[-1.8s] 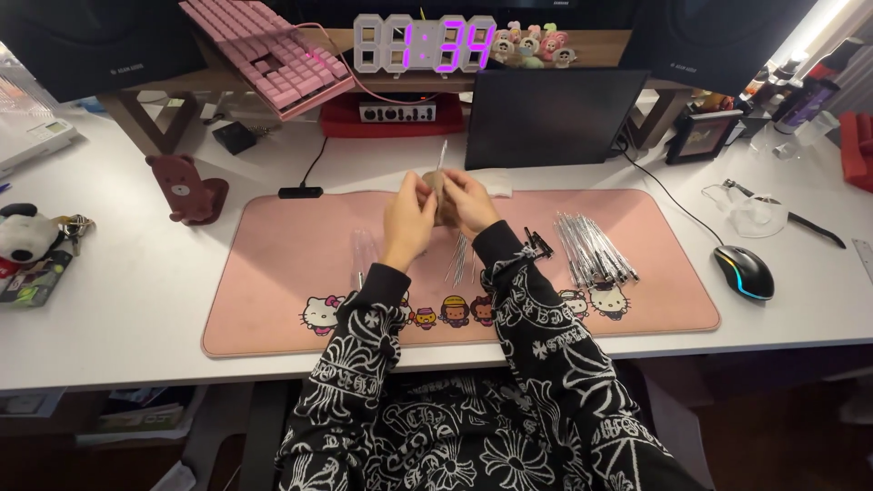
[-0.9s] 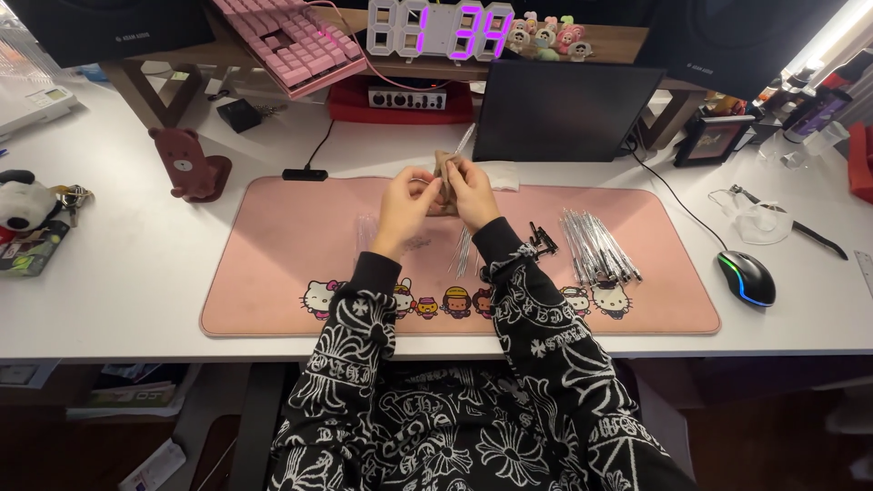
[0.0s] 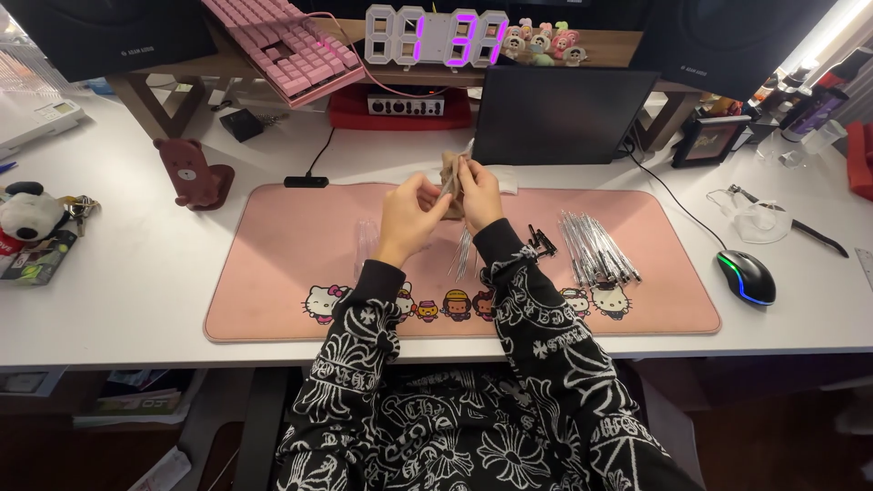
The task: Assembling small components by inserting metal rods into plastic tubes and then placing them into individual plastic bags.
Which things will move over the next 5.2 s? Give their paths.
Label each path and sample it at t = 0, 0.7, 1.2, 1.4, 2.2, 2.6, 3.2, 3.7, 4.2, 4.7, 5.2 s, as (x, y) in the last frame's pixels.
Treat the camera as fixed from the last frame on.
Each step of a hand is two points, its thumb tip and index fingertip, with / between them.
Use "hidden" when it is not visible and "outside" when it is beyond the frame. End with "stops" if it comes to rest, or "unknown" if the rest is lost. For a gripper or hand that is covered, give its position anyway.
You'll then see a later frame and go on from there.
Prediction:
brown cloth: (452, 177) (459, 175) (464, 174) (467, 173) (473, 172) (473, 172) (461, 176) stops
clear plastic pen barrel: (456, 169) (458, 179) (457, 187) (458, 183) (457, 177) (456, 177) (423, 175) (410, 163) (449, 187) stops
left hand: (451, 197)/(439, 194) (459, 205)/(443, 199) (459, 204)/(444, 200) (454, 203)/(442, 200) (441, 192)/(436, 188) (442, 189)/(436, 187) (440, 180)/(433, 164) (424, 173)/(426, 169) (450, 196)/(452, 195) stops
right hand: (459, 158)/(448, 161) (470, 155)/(460, 156) (479, 153)/(472, 154) (485, 153)/(475, 154) (485, 147)/(476, 147) (487, 149)/(478, 150) (464, 155)/(458, 160) stops

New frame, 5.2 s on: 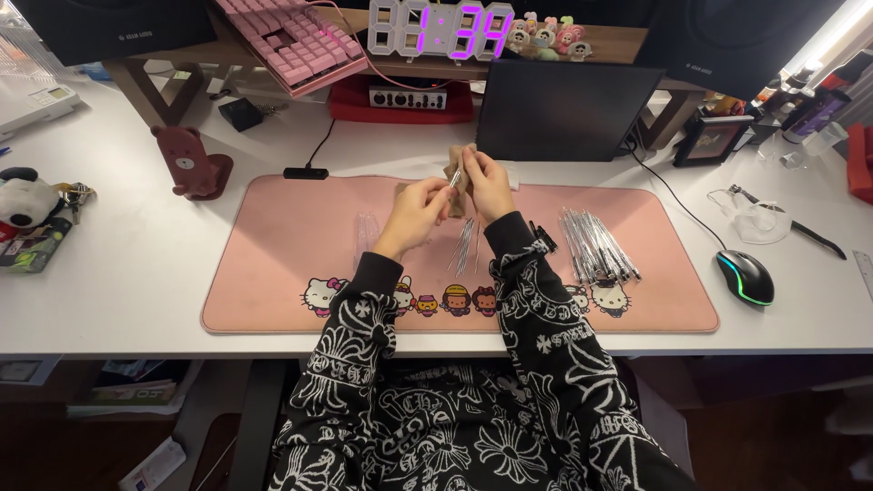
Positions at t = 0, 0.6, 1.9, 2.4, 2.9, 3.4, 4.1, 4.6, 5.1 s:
brown cloth: (458, 172) (457, 173) (461, 171) (462, 171) (459, 169) (453, 167) (458, 169) (468, 160) (427, 185)
clear plastic pen barrel: (454, 181) (453, 183) (453, 182) (453, 176) (451, 177) (447, 181) (452, 177) (405, 148) (402, 146)
left hand: (449, 191)/(458, 191) (451, 192)/(459, 192) (447, 189)/(456, 190) (450, 191)/(451, 187) (444, 184)/(456, 190) (446, 186)/(455, 190) (447, 189)/(451, 190) (397, 158)/(409, 157) (395, 155)/(407, 156)
right hand: (463, 150)/(456, 157) (467, 149)/(456, 155) (469, 149)/(468, 162) (467, 150)/(466, 160) (462, 151)/(463, 156) (451, 157)/(457, 147) (465, 153)/(463, 152) (480, 147)/(482, 137) (412, 229)/(413, 222)

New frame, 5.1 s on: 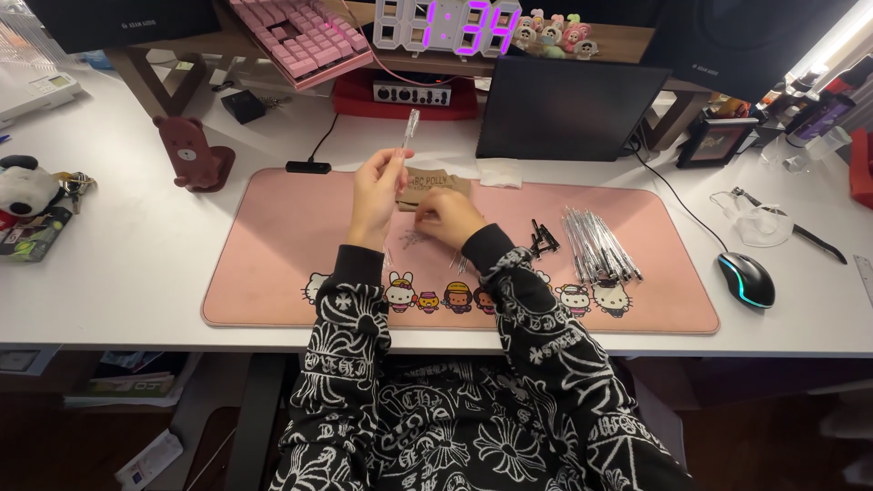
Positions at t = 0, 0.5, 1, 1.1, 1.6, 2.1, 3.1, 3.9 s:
clear plastic pen barrel: (408, 142) (410, 143) (410, 143) (408, 143) (436, 157) (455, 171) stops
left hand: (400, 151)/(412, 152) (405, 152)/(415, 153) (405, 154)/(417, 156) (403, 154)/(414, 156) (435, 171)/(440, 171) (444, 187)/(455, 190) stops
right hand: (415, 227)/(416, 220) (418, 230)/(421, 224) (421, 222)/(426, 217) (426, 213)/(426, 208) (461, 165)/(451, 148) (478, 145)/(482, 133) (473, 148)/(475, 139) (472, 147)/(468, 145)

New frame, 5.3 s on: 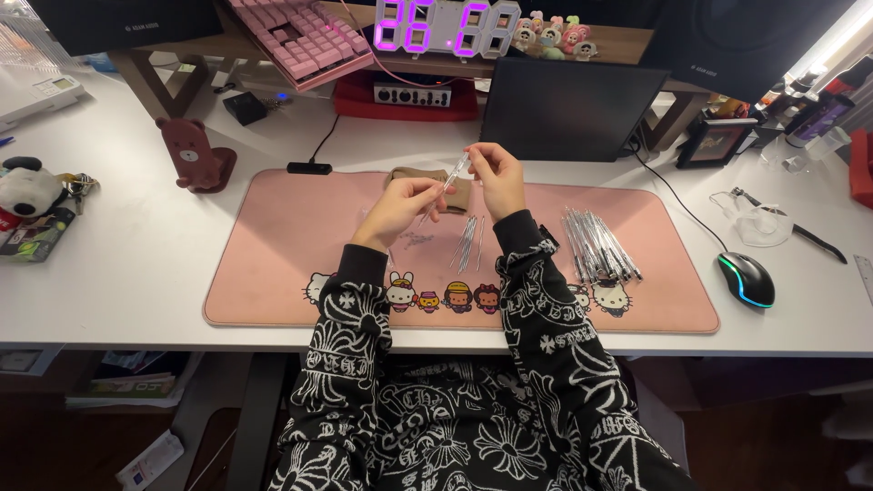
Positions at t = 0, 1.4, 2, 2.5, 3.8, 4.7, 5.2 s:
brown cloth: (428, 183) (428, 183) (428, 183) (428, 183) (428, 183) (415, 184) (447, 162)
clear plastic pen barrel: (452, 177) (448, 175) (451, 171) (332, 196) (325, 239) stops
thin pen refill rod: (482, 244) (482, 244) (482, 244) (482, 244) (456, 171) (387, 151) (443, 160)
left hand: (444, 187)/(454, 191) (442, 183)/(453, 188) (443, 185)/(453, 189) (335, 205)/(332, 204) (456, 200)/(454, 204) (391, 176)/(395, 183) (442, 178)/(444, 183)
right hand: (472, 149)/(466, 147) (469, 152)/(462, 146) (467, 154)/(462, 144) (484, 225)/(494, 231) (455, 171)/(459, 175) (406, 185)/(409, 181) (455, 159)/(450, 155)

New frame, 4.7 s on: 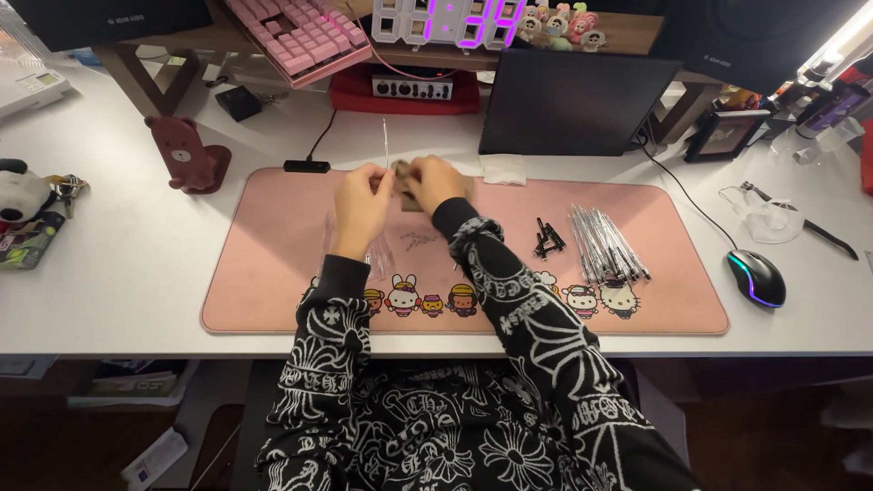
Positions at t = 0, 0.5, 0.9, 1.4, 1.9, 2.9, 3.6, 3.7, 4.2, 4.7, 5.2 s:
brown cloth: (416, 183) (452, 160) (453, 166) stops
thin pen refill rod: (386, 147) (445, 155) (456, 159) (455, 161) (457, 164) (455, 166) (452, 176) (452, 176) (454, 179) (431, 166) (425, 165)
left hand: (391, 173)/(395, 180) (444, 174)/(446, 180) (450, 180)/(453, 183) (449, 184)/(449, 185) (451, 185)/(451, 188) (450, 186)/(448, 189) (449, 188)/(450, 192) (448, 187)/(449, 191) (450, 190)/(451, 193) (432, 164)/(435, 165) (437, 166)/(438, 158)
right hand: (406, 181)/(410, 176) (457, 154)/(452, 149) (451, 161)/(450, 163) (449, 163)/(449, 163) (453, 162)/(451, 167) (450, 163)/(449, 169) (456, 161)/(454, 162) (453, 164)/(452, 164) (462, 159)/(460, 161) (458, 160)/(457, 162) (454, 163)/(454, 166)

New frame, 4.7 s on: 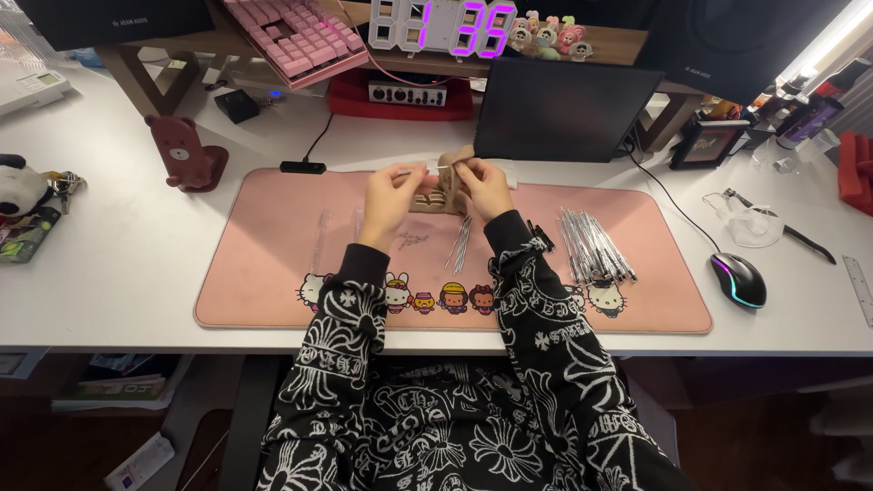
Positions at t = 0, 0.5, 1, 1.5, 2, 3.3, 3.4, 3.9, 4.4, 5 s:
thin pen refill rod: (426, 169) (420, 168) (413, 159) (445, 176) (447, 168) (446, 167) (446, 167) (449, 180) (448, 168) (455, 176)
left hand: (427, 166)/(430, 167) (432, 169)/(433, 161) (424, 163)/(428, 169) (447, 182)/(446, 185) (446, 190)/(443, 184) (442, 188)/(445, 186) (443, 188)/(446, 187) (446, 192)/(449, 191) stops
right hand: (452, 164)/(451, 166) (448, 167)/(448, 170) (449, 166)/(448, 168) (445, 171)/(444, 174) (444, 175)/(445, 176) (442, 172)/(442, 176) (443, 171)/(442, 175) (455, 162)/(453, 167) (448, 167)/(448, 172) (472, 153)/(469, 159)

